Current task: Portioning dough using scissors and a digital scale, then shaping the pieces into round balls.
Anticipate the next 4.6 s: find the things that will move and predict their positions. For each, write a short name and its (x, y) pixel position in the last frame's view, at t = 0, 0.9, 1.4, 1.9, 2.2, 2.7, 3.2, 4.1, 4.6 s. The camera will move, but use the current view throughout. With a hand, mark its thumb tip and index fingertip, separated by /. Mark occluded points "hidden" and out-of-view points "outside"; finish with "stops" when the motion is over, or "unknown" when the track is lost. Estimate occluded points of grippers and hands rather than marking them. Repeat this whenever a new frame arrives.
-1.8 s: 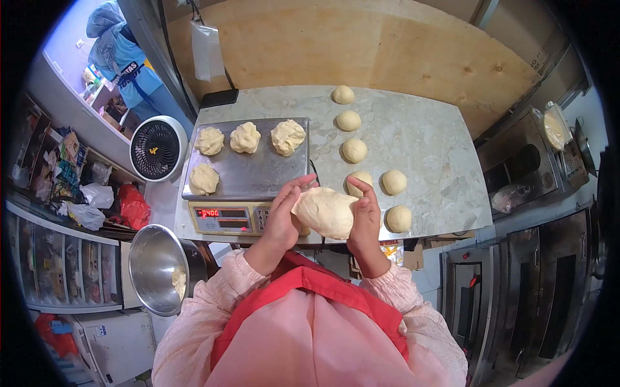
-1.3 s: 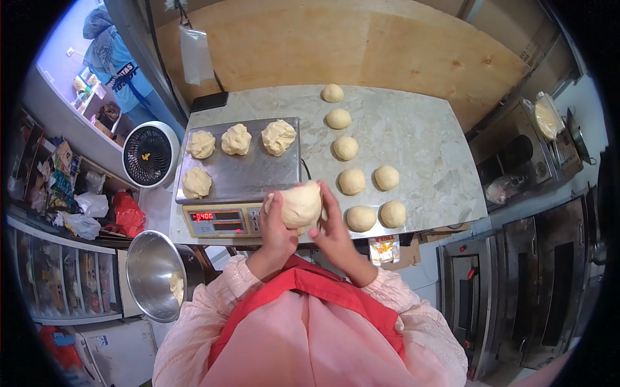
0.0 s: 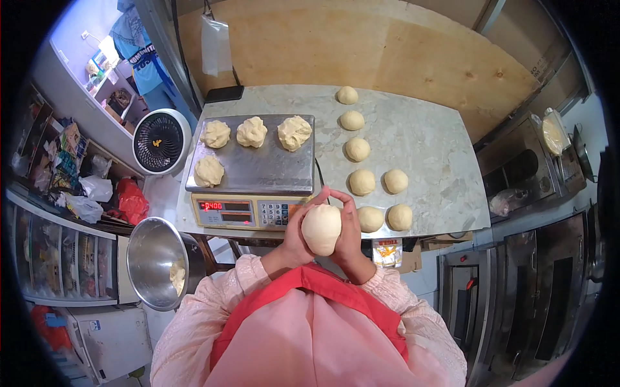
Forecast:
pale dough ball: (322, 228) (312, 224) (323, 200) (306, 218) (312, 226) (305, 220) (305, 210) (327, 212) (327, 212)
left hand: (307, 206)/(323, 193) (299, 193)/(325, 198) (283, 180)/(310, 177) (287, 195)/(309, 180) (296, 197)/(315, 181) (291, 195)/(310, 175) (287, 191)/(307, 180) (304, 196)/(319, 188) (321, 192)/(336, 174)
right hand: (351, 202)/(330, 191) (338, 231)/(331, 194) (320, 215)/(343, 175) (324, 248)/(335, 194) (337, 213)/(330, 176) (328, 229)/(338, 187) (322, 230)/(342, 190) (331, 219)/(343, 193) (352, 205)/(351, 187)

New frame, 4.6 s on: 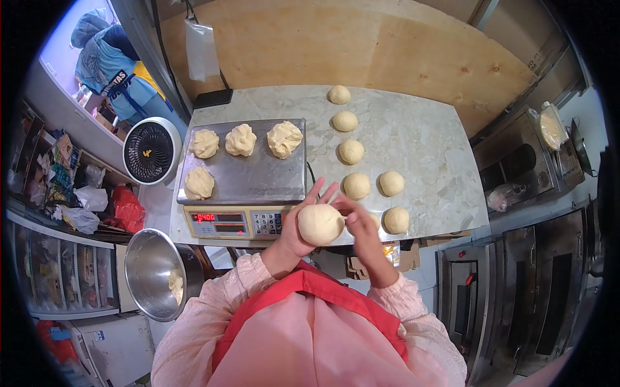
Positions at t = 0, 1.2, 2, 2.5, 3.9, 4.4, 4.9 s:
pale dough ball: (320, 223) (389, 151) (382, 151) stops
pale dough piece: (200, 183) (200, 183) (200, 183) (198, 183) (302, 226) (299, 235) (292, 233)
left hand: (313, 202)/(328, 182) (280, 217)/(304, 214) (266, 241)/(279, 237) (206, 193)/(190, 177) (306, 252)/(287, 221) (274, 219)/(284, 214) (285, 227)/(280, 212)
right hand: (346, 215)/(344, 195) (383, 144)/(386, 145) (374, 156)/(382, 139) (393, 156)/(401, 144) (299, 236)/(318, 198) (309, 220)/(305, 202) (292, 248)/(300, 208)

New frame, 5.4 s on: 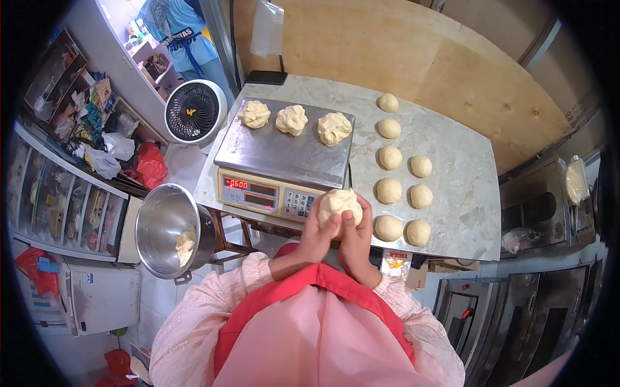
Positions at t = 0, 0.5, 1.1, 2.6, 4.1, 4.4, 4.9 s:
pale dough piece: (340, 210) (335, 205) (312, 208) (344, 214) (329, 196) (331, 202) (332, 203)
left hand: (335, 215)/(333, 194) (330, 205)/(325, 200) (293, 182)/(306, 192) (324, 189)/(347, 181) (318, 185)/(340, 176) (318, 184)/(342, 182) (318, 186)/(338, 182)
right hand: (351, 208)/(353, 194) (340, 210)/(346, 187) (308, 230)/(339, 182) (373, 206)/(352, 184) (327, 223)/(357, 185) (319, 221)/(355, 179) (330, 227)/(357, 176)

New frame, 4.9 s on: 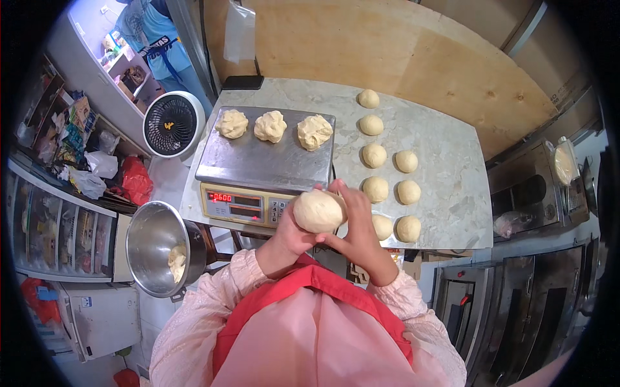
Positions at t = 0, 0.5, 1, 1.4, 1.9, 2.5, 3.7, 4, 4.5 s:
pale dough piece: (319, 211) (321, 217) (319, 217) (319, 211) (312, 213) (306, 209) (337, 222) (361, 219) (334, 209)
left hand: (303, 195)/(323, 189) (303, 197)/(322, 194) (307, 196)/(327, 185) (306, 194)/(313, 189) (300, 195)/(319, 186) (291, 193)/(311, 188) (329, 200)/(349, 193) (328, 193)/(352, 192) (322, 190)/(347, 176)
right hand: (318, 237)/(341, 183) (327, 224)/(347, 185) (329, 236)/(358, 198) (344, 240)/(373, 206) (363, 216)/(389, 184) (347, 234)/(353, 200) (330, 230)/(340, 195) (365, 201)/(364, 182) (378, 230)/(405, 191)

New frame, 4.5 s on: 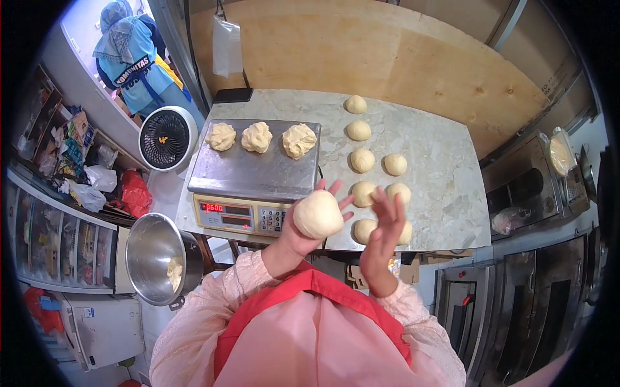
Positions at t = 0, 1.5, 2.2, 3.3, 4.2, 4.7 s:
pale dough piece: (318, 214) (292, 191) (384, 177) (393, 138) (389, 132) (389, 132)
left hand: (304, 196)/(329, 181) (289, 174)/(312, 157) (294, 186)/(309, 187) (262, 232)/(272, 229) (241, 187)/(234, 175) (233, 149)/(230, 126)
right hand: (358, 233)/(387, 193) (298, 205)/(318, 165) (387, 169)/(388, 162) (385, 143)/(382, 128) (384, 131)/(382, 110) (360, 200)/(352, 173)

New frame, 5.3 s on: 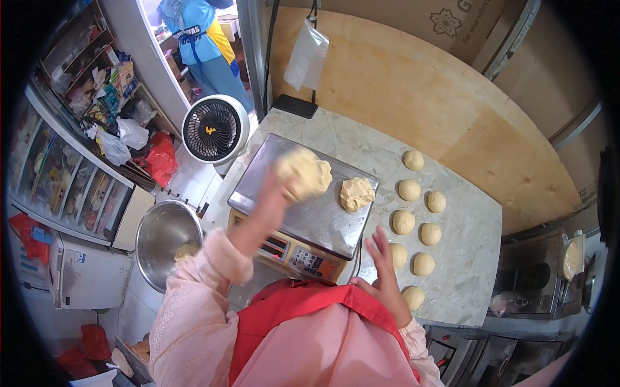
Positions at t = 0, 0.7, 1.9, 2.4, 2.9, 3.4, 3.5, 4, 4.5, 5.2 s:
pale dough piece: (297, 172) (360, 257) (359, 259) (369, 245) (359, 251) (359, 245) (363, 246) (364, 256) (373, 245) (359, 242)
left hand: (292, 177)/(289, 159) (364, 251)/(360, 245) (356, 230)/(354, 238) (341, 214)/(352, 222) (346, 217)/(350, 225) (348, 219)/(356, 226) (349, 219)/(352, 222) (357, 229)/(370, 230) (358, 223)/(366, 221) (346, 216)/(357, 221)
right hand: (347, 281)/(360, 243) (353, 258)/(376, 226) (359, 249)/(376, 223) (378, 240)/(394, 221) (374, 244)/(380, 220) (346, 265)/(373, 224) (355, 262)/(377, 225) (356, 266)/(382, 223) (389, 251)/(382, 230) (370, 262)/(395, 231)

